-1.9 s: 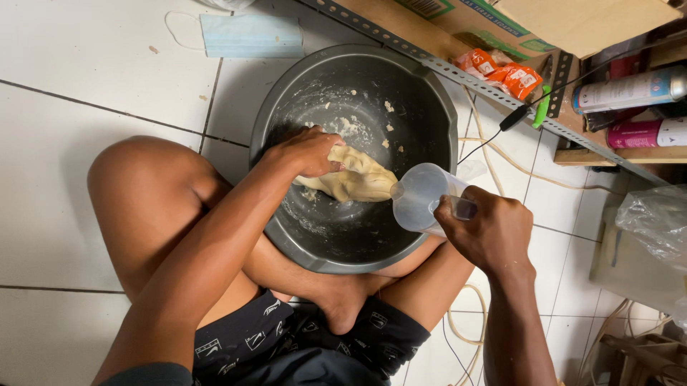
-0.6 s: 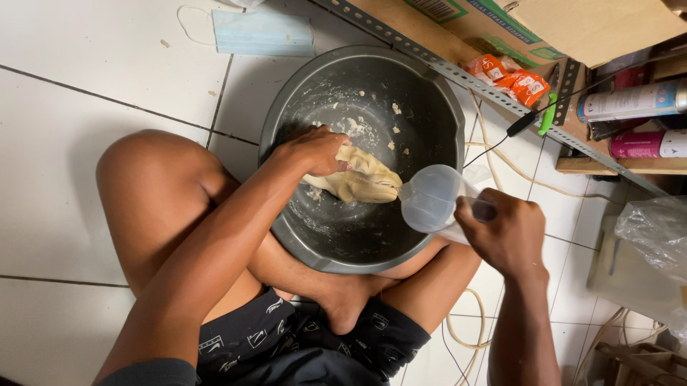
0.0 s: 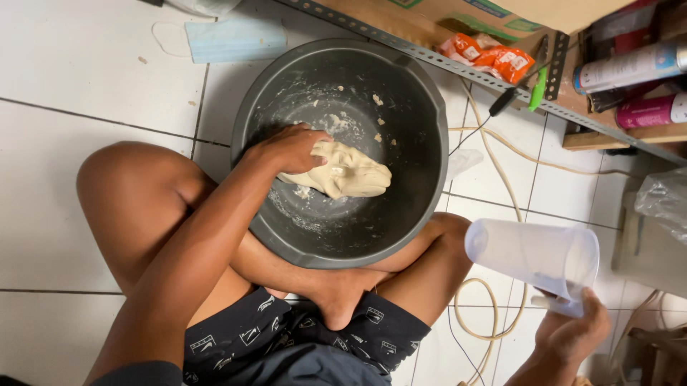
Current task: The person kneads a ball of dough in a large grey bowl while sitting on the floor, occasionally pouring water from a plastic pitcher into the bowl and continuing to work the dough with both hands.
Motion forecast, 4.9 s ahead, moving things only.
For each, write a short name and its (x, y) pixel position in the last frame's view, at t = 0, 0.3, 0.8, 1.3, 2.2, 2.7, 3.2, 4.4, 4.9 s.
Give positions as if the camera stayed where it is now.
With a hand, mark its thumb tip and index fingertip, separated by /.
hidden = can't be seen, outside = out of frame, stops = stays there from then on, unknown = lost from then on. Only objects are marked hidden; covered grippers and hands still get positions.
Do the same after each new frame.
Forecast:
clear plastic pitcher: (534, 257) (538, 280) (508, 273) (506, 261) stops
left hand: (325, 162)/(330, 139) (318, 181)/(336, 141) (324, 181)/(337, 141) (326, 177)/(336, 137) (318, 199)/(343, 136) (326, 183)/(344, 142) (333, 178)/(345, 144) (344, 169)/(346, 151) (340, 195)/(358, 138)
right hand: (587, 295)/(573, 296) (564, 318)/(551, 319) (521, 299)/(508, 300) (519, 286)/(509, 286) (350, 198)/(350, 145) (355, 187)/(356, 148) (357, 190)/(359, 147) (359, 171)/(361, 151) (348, 185)/(358, 144)

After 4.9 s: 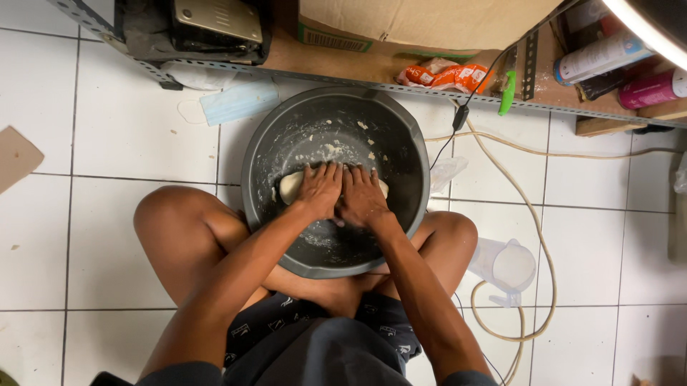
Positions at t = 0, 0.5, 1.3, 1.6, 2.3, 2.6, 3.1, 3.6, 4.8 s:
ball of dough: (334, 189) (333, 188) (331, 198) (333, 191) (332, 185) (338, 187) (332, 186) (348, 184) (348, 184)
left hand: (333, 216)/(342, 165) (334, 183)/(339, 165) (322, 229)/(335, 188) (339, 209)/(338, 172) (332, 185)/(336, 172) (319, 206)/(323, 158) (294, 201)/(298, 174) (356, 185)/(340, 154) (352, 151)/(343, 146)
right hand: (337, 206)/(343, 170) (339, 184)/(346, 171) (342, 220)/(342, 194) (342, 206)/(353, 176) (340, 188)/(350, 172) (352, 199)/(360, 168) (343, 203)/(349, 170) (348, 211)/(363, 169) (352, 208)/(376, 182)

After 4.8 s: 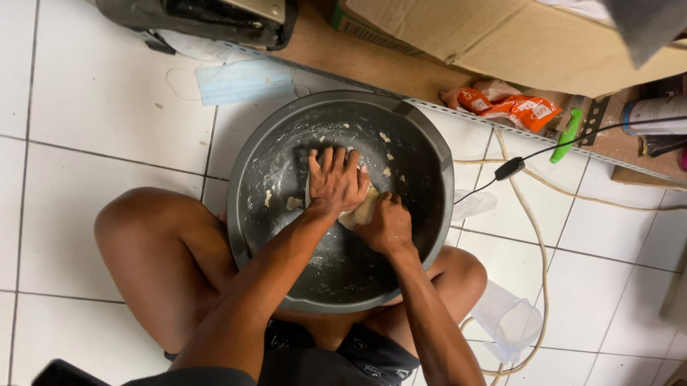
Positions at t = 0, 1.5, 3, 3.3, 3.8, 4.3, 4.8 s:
ball of dough: (352, 203) (333, 188) (339, 211) (342, 219) (335, 237) (334, 223) (333, 230)
left hand: (364, 168)/(354, 159) (339, 160)/(346, 153) (360, 165)/(349, 166) (349, 209)/(338, 206) (336, 259)/(343, 208) (351, 220)/(349, 173) (333, 226)/(342, 197)
right hand: (353, 229)/(383, 203) (311, 207)/(363, 185) (365, 169)/(364, 181) (352, 214)/(355, 220) (349, 201)/(352, 205) (356, 176)/(359, 188) (351, 207)/(361, 211)

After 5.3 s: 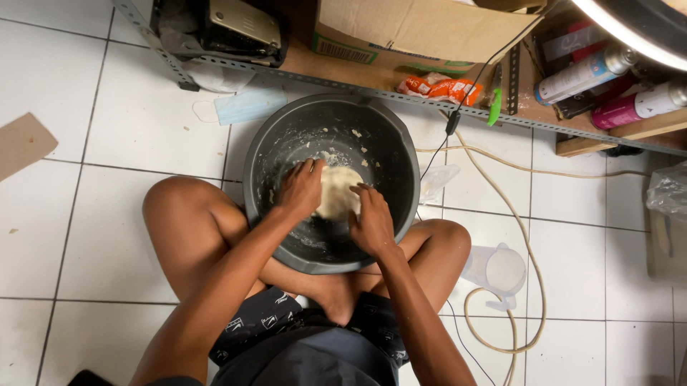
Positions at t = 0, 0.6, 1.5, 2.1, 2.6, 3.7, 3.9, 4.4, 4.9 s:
ball of dough: (339, 193) (342, 173) (332, 181) (318, 189) (318, 184) (337, 186) (325, 185) (308, 188) (324, 173)
left hand: (318, 186)/(321, 167) (340, 193)/(335, 164) (334, 205)/(334, 170) (349, 220)/(347, 178) (350, 191)/(351, 171) (326, 198)/(333, 164) (323, 206)/(326, 166) (304, 210)/(302, 174) (327, 202)/(310, 172)
right hand: (351, 214)/(352, 189) (337, 176)/(335, 158) (343, 191)/(353, 170) (348, 165)/(349, 179) (363, 152)/(357, 166) (330, 208)/(363, 182) (321, 205)/(345, 170) (303, 160)/(322, 163) (337, 155)/(341, 152)

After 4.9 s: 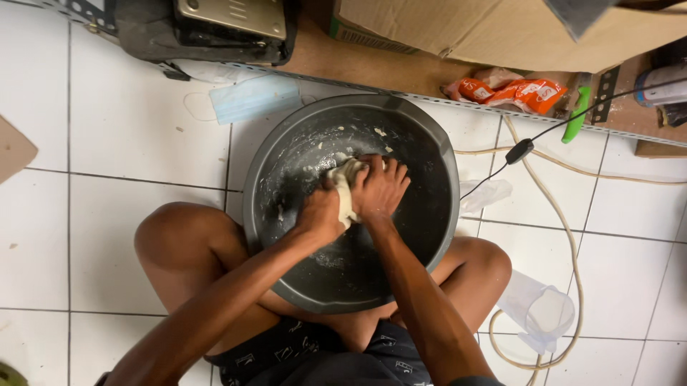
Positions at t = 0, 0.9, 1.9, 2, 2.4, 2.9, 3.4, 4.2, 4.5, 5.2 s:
ball of dough: (346, 191) (374, 210) (350, 215) (356, 218) (362, 234) (357, 251) (362, 208) (370, 195) (365, 192) (358, 180)
left hand: (348, 227)/(329, 188) (389, 190)/(386, 171) (348, 232)/(361, 174) (354, 243)/(365, 177) (370, 247)/(367, 203) (346, 286)/(355, 235) (353, 231)/(361, 177) (377, 173)/(351, 162) (364, 179)/(341, 130) (366, 161)/(360, 152)
right hand: (363, 169)/(368, 164) (408, 157)/(390, 174) (347, 225)/(365, 200) (352, 238)/(366, 208) (364, 257)/(379, 234) (360, 276)/(362, 227) (360, 263)/(380, 186) (375, 187)/(382, 180) (366, 198)/(376, 168) (383, 142)/(379, 157)

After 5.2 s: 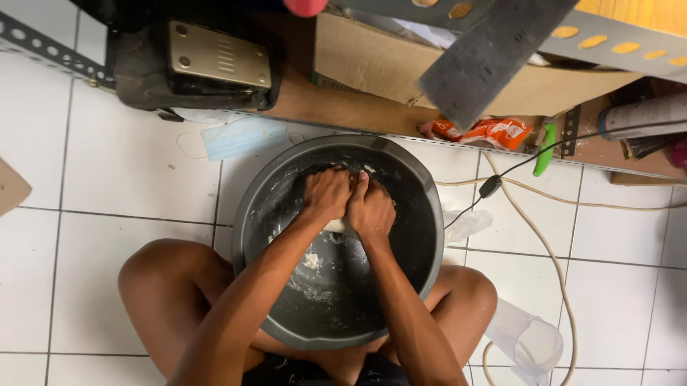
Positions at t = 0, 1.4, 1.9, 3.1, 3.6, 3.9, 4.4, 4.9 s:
ball of dough: (341, 210) (343, 240) (342, 229) (332, 249) (337, 246) (347, 249) (346, 242) (340, 234)
left hand: (350, 191)/(344, 182) (349, 257)/(352, 215) (352, 224)/(355, 187) (342, 261)/(342, 227) (354, 253)/(348, 216) (356, 262)/(344, 213) (346, 242)/(330, 217) (335, 224)/(309, 199)
right hand: (363, 174)/(361, 187) (355, 216)/(358, 215) (359, 187)/(364, 200) (352, 222)/(357, 231) (367, 206)/(368, 217) (379, 208)/(381, 206) (360, 271)/(385, 234) (339, 263)/(349, 243)

